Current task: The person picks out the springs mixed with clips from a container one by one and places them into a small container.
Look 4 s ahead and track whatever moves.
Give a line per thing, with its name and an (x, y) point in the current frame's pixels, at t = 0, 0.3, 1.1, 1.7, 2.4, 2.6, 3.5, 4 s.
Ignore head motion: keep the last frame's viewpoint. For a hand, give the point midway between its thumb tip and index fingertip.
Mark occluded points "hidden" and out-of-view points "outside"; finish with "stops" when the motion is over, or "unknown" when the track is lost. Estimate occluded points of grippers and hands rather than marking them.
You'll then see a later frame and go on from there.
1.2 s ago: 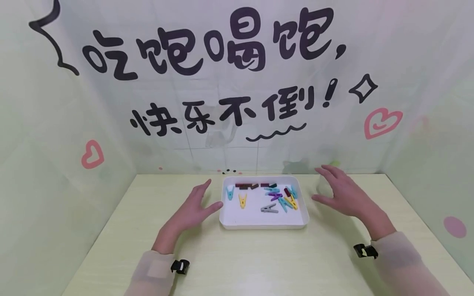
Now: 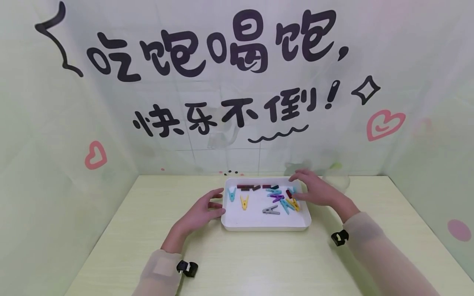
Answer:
dark red spring: (289, 194) (289, 194) (289, 193) (289, 193) (293, 184) (295, 182) (309, 175) (325, 172)
right hand: (285, 189) (282, 192) (280, 196) (280, 195) (285, 186) (287, 183) (302, 177) (317, 174)

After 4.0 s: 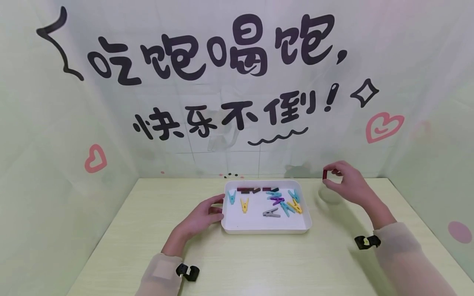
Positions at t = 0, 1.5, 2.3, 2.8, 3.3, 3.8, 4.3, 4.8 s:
right hand: (317, 176) (322, 173) (293, 178) (283, 181) (275, 185) (270, 189) (268, 192) (270, 193)

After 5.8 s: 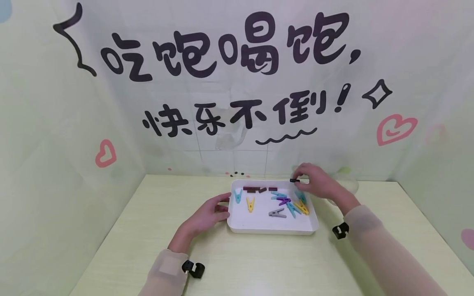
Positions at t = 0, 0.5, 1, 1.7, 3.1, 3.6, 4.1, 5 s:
black spring: (295, 180) (310, 176) (328, 176) (343, 178) hidden hidden hidden hidden
right hand: (287, 183) (302, 178) (321, 178) (335, 180) (311, 173) (290, 180) (277, 184) (265, 190)

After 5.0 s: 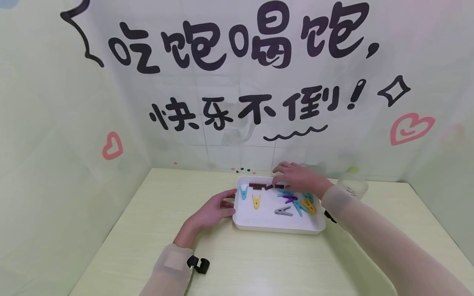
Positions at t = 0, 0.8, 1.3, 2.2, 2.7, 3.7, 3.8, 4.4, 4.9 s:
dark red spring: (279, 187) (282, 184) (287, 181) (300, 184) (317, 181) (346, 179) (348, 179) (354, 180) (355, 179)
right hand: (271, 187) (274, 187) (280, 184) (293, 187) (308, 184) (338, 182) (340, 182) (346, 183) (347, 181)

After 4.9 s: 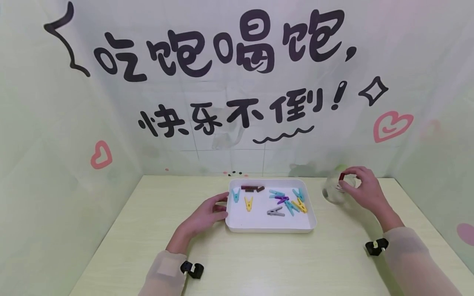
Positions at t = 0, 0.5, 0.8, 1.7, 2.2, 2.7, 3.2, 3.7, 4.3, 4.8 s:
right hand: (335, 179) (336, 172) (329, 172) (300, 173) (287, 174) (273, 179) (261, 184) (254, 190) stops

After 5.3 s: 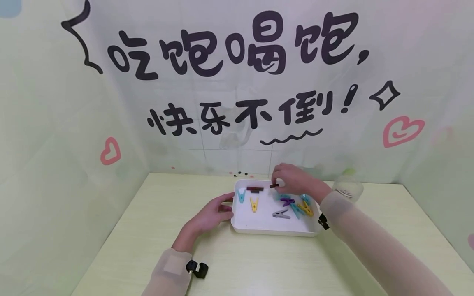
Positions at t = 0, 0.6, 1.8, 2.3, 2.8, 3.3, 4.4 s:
brown spring: (274, 186) (281, 182) (311, 176) (327, 175) (341, 176) (349, 180) hidden
right hand: (267, 189) (274, 185) (303, 179) (321, 179) (334, 180) (342, 184) (343, 175)

